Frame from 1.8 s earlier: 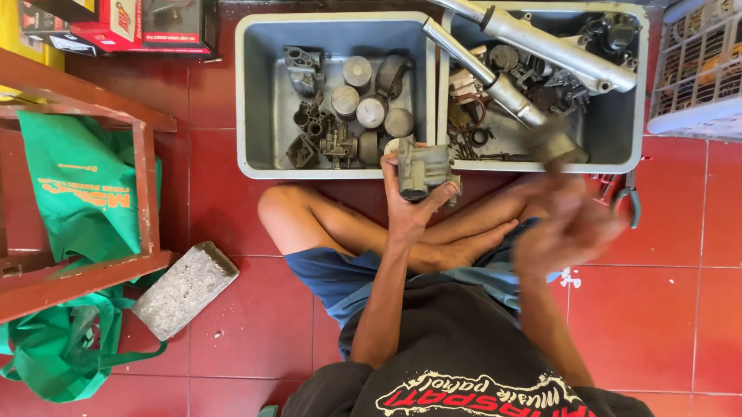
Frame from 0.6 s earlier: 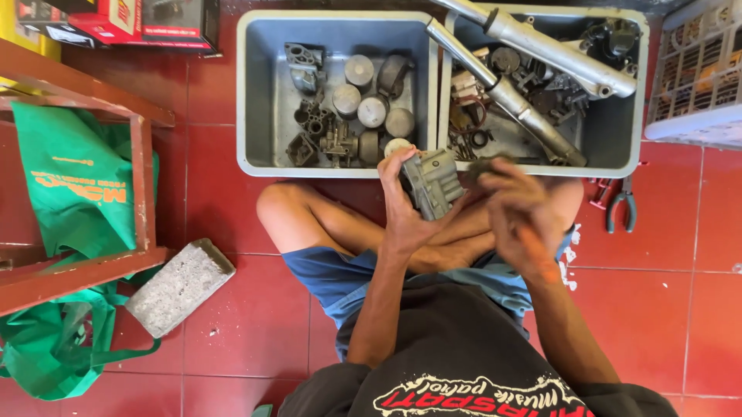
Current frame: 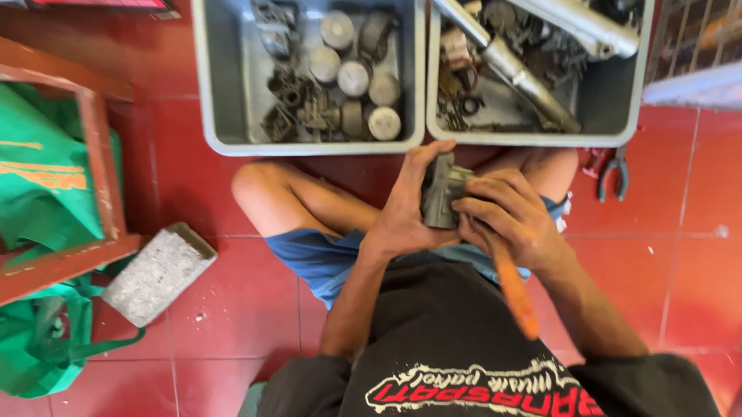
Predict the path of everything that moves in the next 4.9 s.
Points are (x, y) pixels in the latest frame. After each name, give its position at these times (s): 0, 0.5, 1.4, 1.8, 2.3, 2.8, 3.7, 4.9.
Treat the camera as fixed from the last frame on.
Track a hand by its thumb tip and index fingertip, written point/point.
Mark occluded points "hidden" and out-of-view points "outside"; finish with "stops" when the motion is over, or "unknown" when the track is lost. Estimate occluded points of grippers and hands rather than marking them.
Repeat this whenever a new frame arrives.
orange-handled paintbrush: (501, 255) (489, 265) (480, 245) (540, 181) (361, 131) (382, 145) (394, 97) (455, 110)
gray open-port carburetor body: (446, 192) (443, 193) (431, 183) (339, 140) (305, 133) (304, 141) (340, 126) (224, 69)
left hand: (474, 222)/(451, 141) (477, 236)/(456, 143) (459, 217)/(426, 127) (368, 150)/(308, 101) (277, 141)/(282, 113) (265, 148)/(271, 111) (324, 135)/(298, 119) (251, 77)/(210, 45)
right hand: (455, 213)/(459, 203) (475, 223)/(458, 203) (467, 209)/(456, 193) (490, 188)/(490, 176) (340, 146)/(332, 120) (346, 168)/(346, 139) (383, 102)/(368, 105) (452, 111)/(453, 118)

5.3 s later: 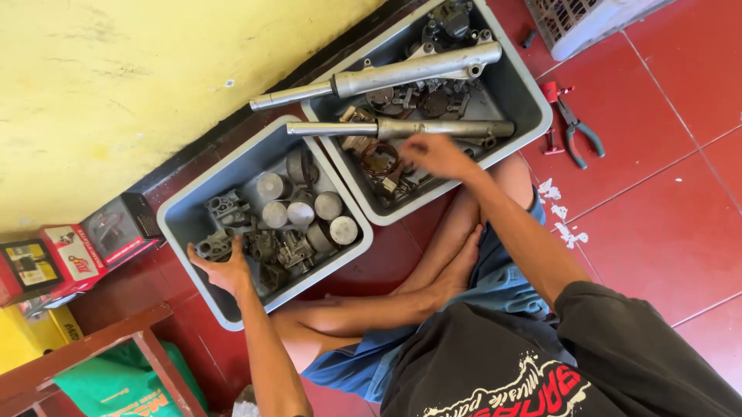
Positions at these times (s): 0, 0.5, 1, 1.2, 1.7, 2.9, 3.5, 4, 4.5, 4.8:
orange-handled paintbrush: (397, 171) (397, 171) (397, 171) (397, 171) (397, 171) (404, 139) (436, 236) (428, 212) (438, 257) (424, 242)
gray open-port carburetor body: (216, 246) (218, 241) (227, 249) (227, 250) (227, 255) (237, 243) stops
dark carburetor with rounded cap: (437, 103) (437, 103) (438, 100) (435, 100) (428, 101) (333, 294) (337, 296) (331, 300) (334, 306) (336, 280)
left hand: (238, 238)/(191, 245) (226, 240)/(205, 253) (222, 257)/(210, 256) (223, 257)/(213, 253) (223, 257)/(214, 253) (313, 275)/(347, 243) (325, 267)/(353, 234) (336, 268)/(351, 241) (340, 271)/(357, 248) (330, 261)/(340, 243)
right hand: (403, 153)/(402, 154) (452, 90)/(480, 84) (454, 93)/(468, 85) (445, 96)/(460, 87) (445, 90)/(454, 101) (411, 158)/(404, 149) (449, 267)/(414, 264) (397, 214)/(392, 208) (404, 276)/(407, 272) (400, 257)/(396, 256)

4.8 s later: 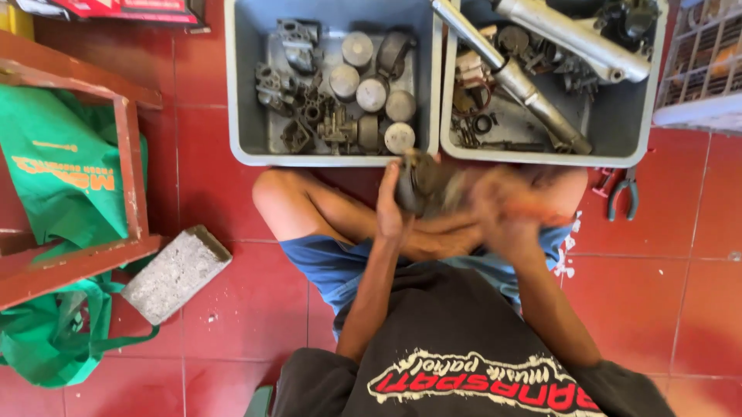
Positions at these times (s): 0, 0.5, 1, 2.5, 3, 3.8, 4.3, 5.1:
orange-handled paintbrush: (501, 203) (503, 206) (479, 214) (477, 179) (468, 142) (495, 142) (478, 127) (482, 119)
dark carburetor with rounded cap: (420, 183) (420, 178) (410, 181) (409, 165) (420, 170) (320, 101) (313, 93) (293, 98)
left hand: (394, 164)/(407, 155) (382, 166)/(397, 152) (381, 161)/(416, 146) (403, 145)/(397, 136) (420, 159)/(401, 120) (349, 109)/(311, 77) (335, 101)/(302, 74) (314, 100)/(284, 80)
right hand: (477, 201)/(476, 198) (484, 191)/(479, 195) (456, 204)/(456, 194) (455, 166)/(444, 176) (444, 138)/(450, 149) (484, 143)/(487, 143) (474, 140)/(481, 128) (523, 97)/(521, 88)

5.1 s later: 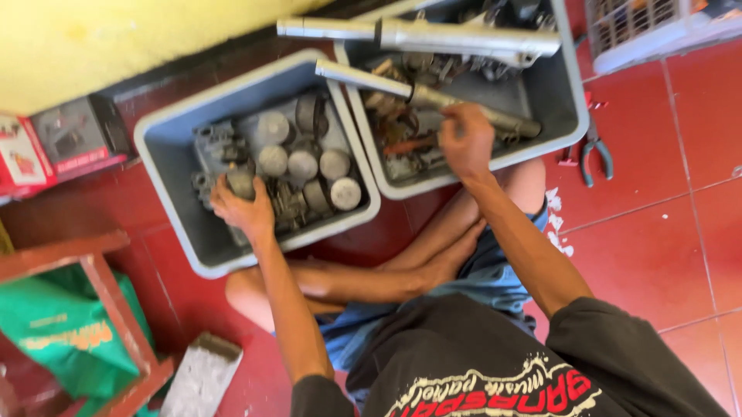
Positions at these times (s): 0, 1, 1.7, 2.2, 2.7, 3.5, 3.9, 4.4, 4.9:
orange-handled paintbrush: (420, 142) (420, 142) (420, 142) (420, 142) (420, 142) (420, 142) (427, 140) (435, 130) (410, 128)
carburetor with round flat cover: hidden (453, 78) (411, 265) (395, 273) (405, 293) (360, 243) (343, 204) (333, 185) (330, 184)
left hand: (260, 180)/(225, 174) (260, 178)/(227, 171) (393, 256)/(409, 222) (371, 253)/(409, 233) (391, 257)/(418, 271) (354, 233)/(350, 223) (358, 195)/(330, 182) (346, 163)/(310, 168) (346, 164)/(309, 172)
right hand: (448, 118)/(443, 111) (457, 68)/(457, 85) (436, 243)/(452, 245) (418, 267)/(438, 269) (420, 302)/(441, 296) (406, 239)/(405, 257) (453, 145)/(451, 136) (452, 138)/(457, 137) (420, 142)/(423, 145)

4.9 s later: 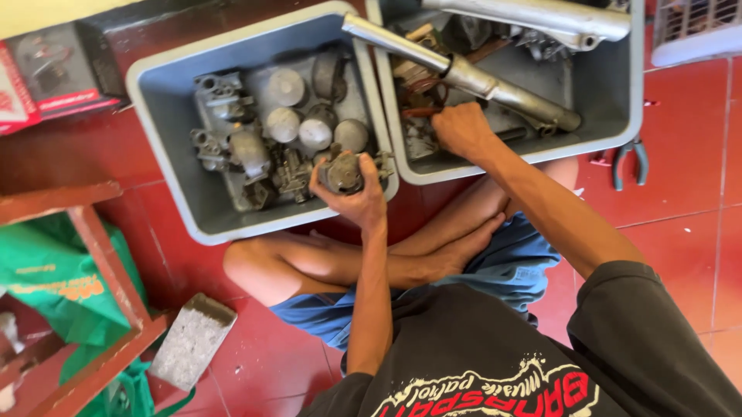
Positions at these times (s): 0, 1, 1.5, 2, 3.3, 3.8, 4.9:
orange-handled paintbrush: (438, 112) (458, 157) (435, 254) stops
carburetor with round flat cover: (348, 173) (341, 191) (370, 212) (377, 238) (368, 273) (378, 254) (395, 243)
long steel wrench: hidden hidden (495, 201) (459, 259) (459, 277) (460, 248) (536, 283)
left hand: (368, 152)/(326, 157) (345, 180)/(315, 181) (366, 209)/(358, 185) (358, 231)/(373, 214) (405, 258)/(329, 256) (381, 237)/(350, 244) (402, 216)/(391, 222)
right hand: (447, 127)/(449, 130) (468, 138)/(481, 142) (593, 189)/(572, 211) (466, 279)/(453, 261) (458, 279)/(441, 248) (464, 244)/(448, 265) (471, 320)/(499, 305)

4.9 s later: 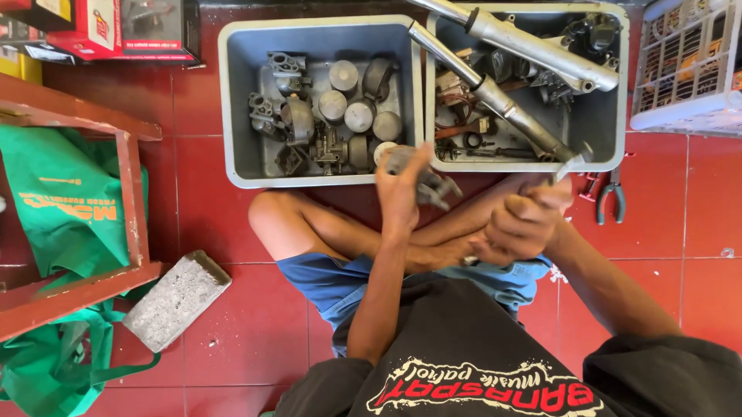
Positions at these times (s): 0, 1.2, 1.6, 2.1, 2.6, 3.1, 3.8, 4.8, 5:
carburetor with round flat cover: (415, 175) (386, 176) (385, 177) (405, 184) (375, 170) (383, 155) (389, 153) (377, 155) (400, 161)
long steel wrench: (533, 206) (454, 207) (449, 209) (461, 197) (457, 205) (472, 130) (481, 127) (469, 196) (449, 194)
left hand: (427, 146)/(415, 156) (373, 152)/(365, 158) (371, 151)/(363, 159) (414, 148)/(405, 156) (355, 148)/(352, 158) (374, 133)/(364, 141) (385, 118)/(369, 129) (363, 122)/(349, 138) (400, 119)/(381, 124)
right hand: (474, 240)/(499, 236) (455, 208)/(442, 198) (446, 210)/(438, 195) (460, 207)/(459, 195) (457, 228)/(459, 208) (505, 130)/(486, 130) (500, 94)/(487, 105) (506, 241)/(492, 212) (443, 208)/(440, 198)

